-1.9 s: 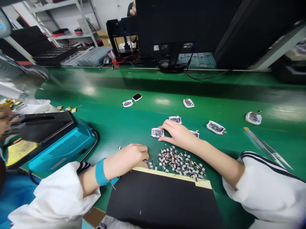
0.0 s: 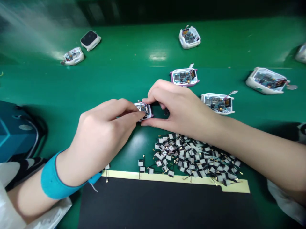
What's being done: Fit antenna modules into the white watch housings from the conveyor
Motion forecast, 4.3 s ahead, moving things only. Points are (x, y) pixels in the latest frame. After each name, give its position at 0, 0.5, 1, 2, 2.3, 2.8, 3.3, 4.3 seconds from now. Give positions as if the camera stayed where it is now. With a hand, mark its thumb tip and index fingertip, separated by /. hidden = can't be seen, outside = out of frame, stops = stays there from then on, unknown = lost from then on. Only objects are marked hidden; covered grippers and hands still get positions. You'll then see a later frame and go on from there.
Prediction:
left hand: (140, 119)/(144, 117) (139, 117)/(142, 117) (144, 115)/(140, 117) (142, 117)/(139, 117) (144, 117)/(140, 117) (147, 117)/(141, 117) (147, 117)/(142, 117) (142, 120)/(145, 117)
right hand: (143, 125)/(147, 108) (142, 124)/(147, 107) (143, 123)/(147, 108) (144, 120)/(147, 106) (143, 121)/(147, 107) (143, 121)/(147, 106) (144, 120)/(147, 106) (164, 118)/(156, 112)

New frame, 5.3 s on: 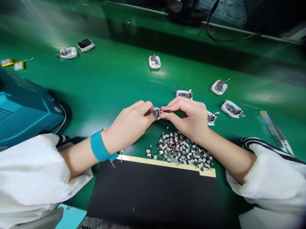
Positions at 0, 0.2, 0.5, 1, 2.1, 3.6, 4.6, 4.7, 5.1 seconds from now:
white and purple watch housing: (156, 113) (155, 114) (154, 114) (153, 114) (159, 115) (163, 119) (155, 112) (154, 112) (151, 113)
thin black stick tool: (173, 113) (172, 114) (169, 115) hidden (161, 114) hidden hidden hidden hidden
left hand: (154, 117)/(151, 120) (155, 118)/(151, 121) (154, 118)/(151, 121) (147, 121)/(155, 116) (149, 124)/(160, 99) (155, 127)/(159, 95) (151, 122)/(151, 98) stops
right hand: (161, 115)/(166, 116) (160, 115)/(168, 119) (159, 115)/(169, 121) (173, 98)/(180, 106) (158, 115)/(158, 114) (162, 110)/(158, 113) (154, 108)/(153, 109) (153, 108)/(153, 109) (151, 113)/(149, 112)

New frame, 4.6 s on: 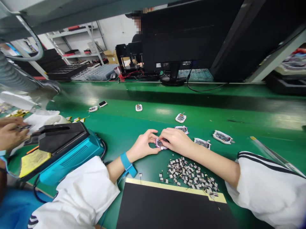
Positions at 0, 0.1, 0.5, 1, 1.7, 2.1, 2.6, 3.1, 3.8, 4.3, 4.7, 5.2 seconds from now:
white and purple watch housing: (161, 143) (161, 143) (159, 143) (133, 107) (142, 114) stops
white watch housing: (139, 107) (139, 107) (139, 107) (143, 112) (160, 140) (166, 143) (166, 139) (166, 140) (164, 141) (170, 141) (172, 143) (173, 144)
small grey antenna module: (161, 175) (161, 175) (161, 175) hidden hidden (164, 173) (161, 152) hidden hidden (162, 155) stops
left hand: (161, 150)/(158, 134) (160, 150)/(158, 134) (160, 151)/(159, 134) (144, 117)/(144, 109) (162, 170)/(168, 176) (160, 172)/(169, 176) (159, 154)/(166, 148) (157, 148)/(161, 142) (157, 142)/(159, 140) (165, 153)/(165, 152) stops
right hand: (161, 140)/(161, 141) (161, 140)/(161, 141) (160, 144)/(158, 143) (140, 107)/(132, 106) (162, 143)/(158, 135) (164, 150)/(161, 139) (166, 153)/(164, 144) (167, 155)/(161, 143) (166, 162)/(161, 153) (164, 155)/(163, 146) stops

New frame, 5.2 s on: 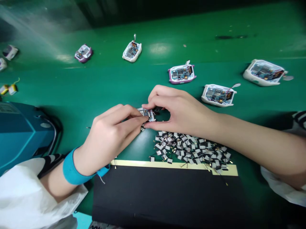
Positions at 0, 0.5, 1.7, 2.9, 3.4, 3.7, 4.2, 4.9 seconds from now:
white watch housing: (147, 115) (148, 115) (147, 116) (142, 119) (142, 119) (142, 119) (142, 120) (141, 114)
thin black stick tool: (160, 112) (161, 111) (169, 99) (158, 118) (158, 118) (157, 116) (153, 116) hidden
left hand: (145, 126)/(149, 122) (145, 125)/(150, 124) (145, 125)/(148, 122) (142, 124)/(138, 129) (141, 123)/(138, 129) (142, 124)/(140, 127) (141, 125)/(142, 123) (136, 122)/(144, 92)
right hand: (146, 125)/(146, 112) (146, 125)/(147, 113) (162, 105)/(152, 105) (146, 123)/(147, 123) (145, 120)/(155, 125) (144, 120)/(157, 125) (143, 118)/(155, 123) (143, 119)/(145, 112)

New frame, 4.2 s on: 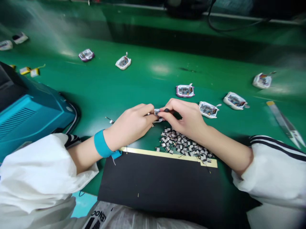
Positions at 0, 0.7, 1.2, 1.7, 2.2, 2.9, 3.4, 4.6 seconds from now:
white watch housing: (158, 115) (167, 110) (165, 105) (163, 100) (153, 105) (154, 107) (154, 105) (142, 84)
thin black stick tool: (170, 112) hidden hidden hidden hidden (165, 102) hidden hidden
left hand: (156, 120)/(154, 120) (151, 117)/(164, 96) unknown
right hand: (163, 112)/(170, 118) (158, 115)/(158, 111) unknown

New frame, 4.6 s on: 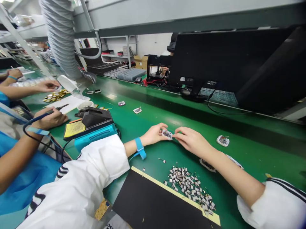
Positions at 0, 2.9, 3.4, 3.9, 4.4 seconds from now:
white and purple watch housing: (121, 103) (121, 103) (121, 103) (121, 103) (157, 142)
white watch housing: (166, 134) (158, 117) stops
thin black stick tool: hidden (179, 152) (174, 161) (180, 153) (176, 149)
small grey antenna module: (164, 161) (164, 161) (166, 160) (172, 166) (172, 166)
right hand: (176, 138)/(173, 137) (173, 150)/(170, 149) (169, 162)/(164, 159) (173, 153)/(167, 154) (163, 144)/(155, 136)

